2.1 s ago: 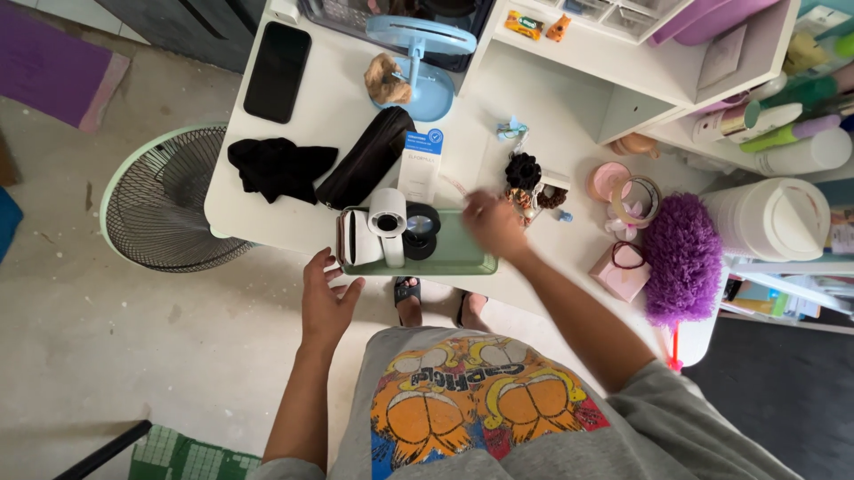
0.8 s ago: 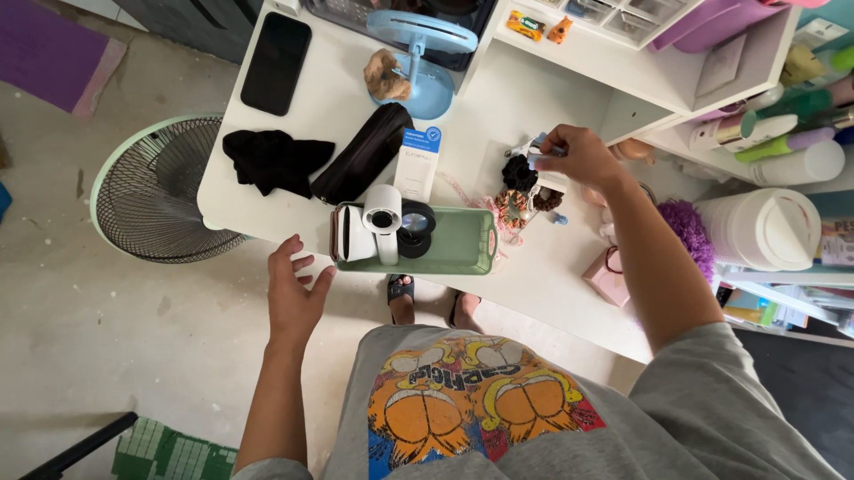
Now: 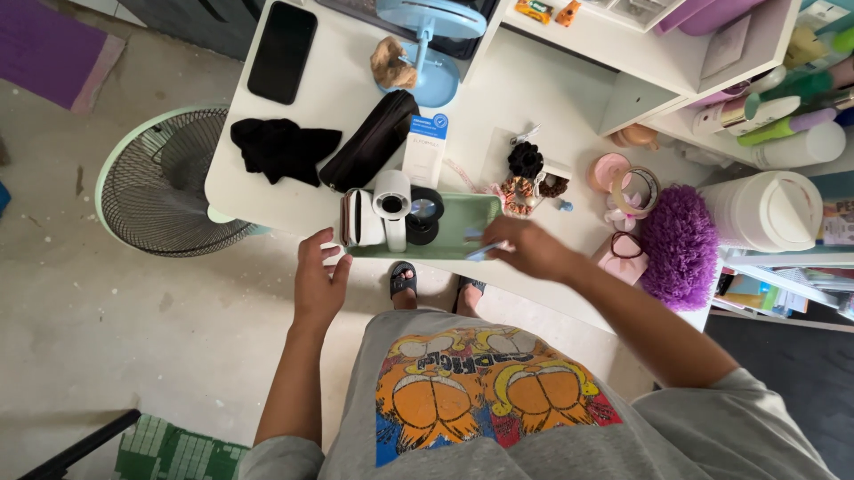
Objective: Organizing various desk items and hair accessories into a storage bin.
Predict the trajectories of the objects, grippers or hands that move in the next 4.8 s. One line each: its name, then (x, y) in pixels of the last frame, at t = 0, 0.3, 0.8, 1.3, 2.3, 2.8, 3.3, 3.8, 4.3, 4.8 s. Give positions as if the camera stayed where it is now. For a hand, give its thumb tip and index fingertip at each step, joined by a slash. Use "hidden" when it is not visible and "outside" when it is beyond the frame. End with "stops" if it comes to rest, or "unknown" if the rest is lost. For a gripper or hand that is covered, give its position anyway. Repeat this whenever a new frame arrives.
light blue hair clip: (480, 245) (402, 267) (460, 196) (403, 269) (386, 268) (388, 254) stops
left hand: (348, 258)/(332, 232) (349, 261)/(339, 235) (352, 271)/(341, 248) (354, 270)/(342, 249) (348, 267)/(338, 246) (334, 258)/(324, 239) (326, 237)/(319, 220) (322, 223)/(316, 207) (514, 171)/(517, 156) (523, 188)/(530, 165)
right hand: (489, 257)/(486, 244) (412, 272)/(408, 261) (467, 200)/(463, 193) (411, 271)/(406, 263) (386, 271)/(384, 255) (426, 256)/(413, 233) (540, 203)/(527, 181) (538, 204)/(546, 174) (544, 198)/(545, 180) (555, 204)/(526, 177)

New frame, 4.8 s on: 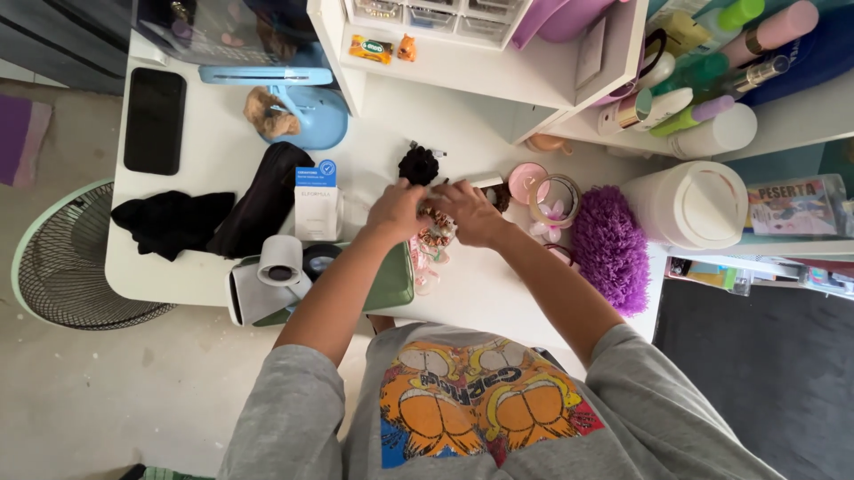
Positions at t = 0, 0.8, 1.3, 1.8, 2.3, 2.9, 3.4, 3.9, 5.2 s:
orange patterned scrunchie: (436, 224) (426, 207) (422, 202) (459, 230) stops
black scrunchie: (419, 165) (419, 165) (419, 165) (419, 165) (419, 165) (468, 133) (471, 114) stops
small clear plastic packet: hidden (449, 244) (451, 253) (494, 250) (504, 251) (498, 247) (434, 255) (338, 302) (219, 334)
small white tube: (432, 151) (432, 151) (432, 151) (432, 151) (433, 142) (434, 132) (446, 127) stops
left hand: (423, 217)/(426, 191) (421, 214)/(417, 207) (422, 208)/(413, 204) (431, 202)/(395, 178) (445, 203)/(405, 173) (440, 191)/(433, 175) (429, 281)/(423, 260) (324, 325)/(320, 304) (199, 359)/(187, 349)
right hand: (462, 225)/(426, 203) (465, 256)/(450, 224) (463, 257)/(457, 233) (507, 261)/(511, 252) (515, 263)/(522, 253) (513, 255)/(514, 246) (453, 262)/(452, 244) (342, 309)/(335, 284) (267, 320)/(231, 318)

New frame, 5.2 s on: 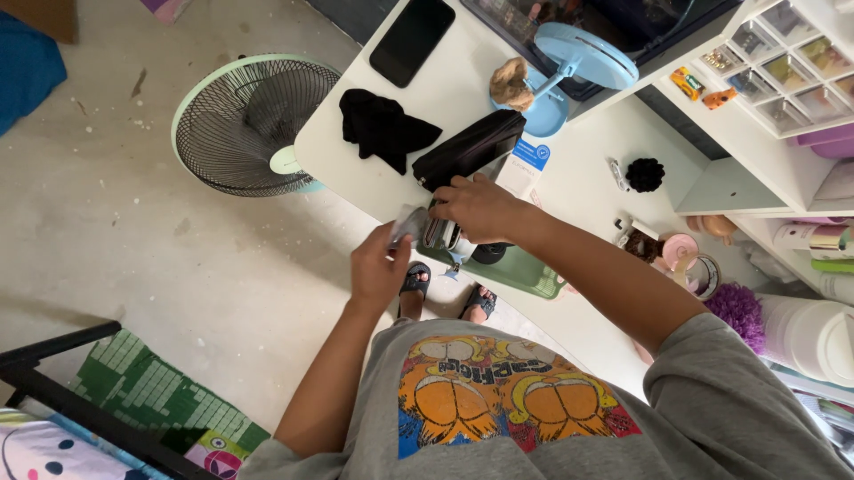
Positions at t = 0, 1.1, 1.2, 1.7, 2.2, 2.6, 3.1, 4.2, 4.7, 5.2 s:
orange patterned scrunchie: (605, 254) (605, 254) (605, 254) (605, 254) (619, 262) (692, 263) (637, 269) (553, 257) hidden hidden
black scrunchie: (645, 175) (645, 175) (645, 175) (645, 175) (645, 175) (645, 175) (645, 175) (657, 170) (555, 250) (555, 248)
small clear plastic packet: (407, 225) (412, 203) (412, 200) (451, 193) stops
green plastic storage bin: (492, 256) (491, 229) (494, 228) (516, 231) stops
left hand: (410, 236)/(403, 221) (416, 232)/(411, 228) (413, 232)/(410, 225) (431, 240)/(425, 221) (514, 274)/(515, 259) (565, 284)/(572, 269) (655, 285)/(654, 254) (561, 260)/(566, 249) (560, 255)/(569, 244) (557, 262)/(567, 257)
right hand: (467, 236)/(434, 217) (559, 259)/(575, 240) (565, 261)/(577, 243) (617, 274)/(625, 262) (631, 285)/(639, 276) (722, 273)/(719, 271) (705, 275)/(699, 276) (696, 189)/(708, 169) (613, 270)/(617, 251) (674, 260)/(677, 251)

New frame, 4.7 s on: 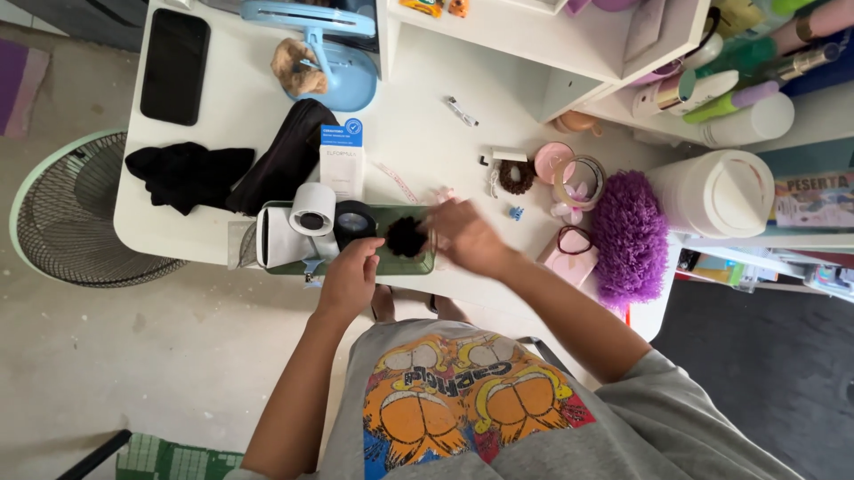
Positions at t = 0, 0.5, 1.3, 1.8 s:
brown scrunchie: (516, 176) (511, 179) (407, 234) (405, 252)
left hand: (375, 255)/(379, 241) (397, 254)/(407, 245) (374, 266)/(383, 252) (377, 272)/(380, 257)
right hand: (435, 245)/(427, 227) (517, 198)/(515, 189) (421, 259)/(416, 255) (509, 170)/(503, 161)

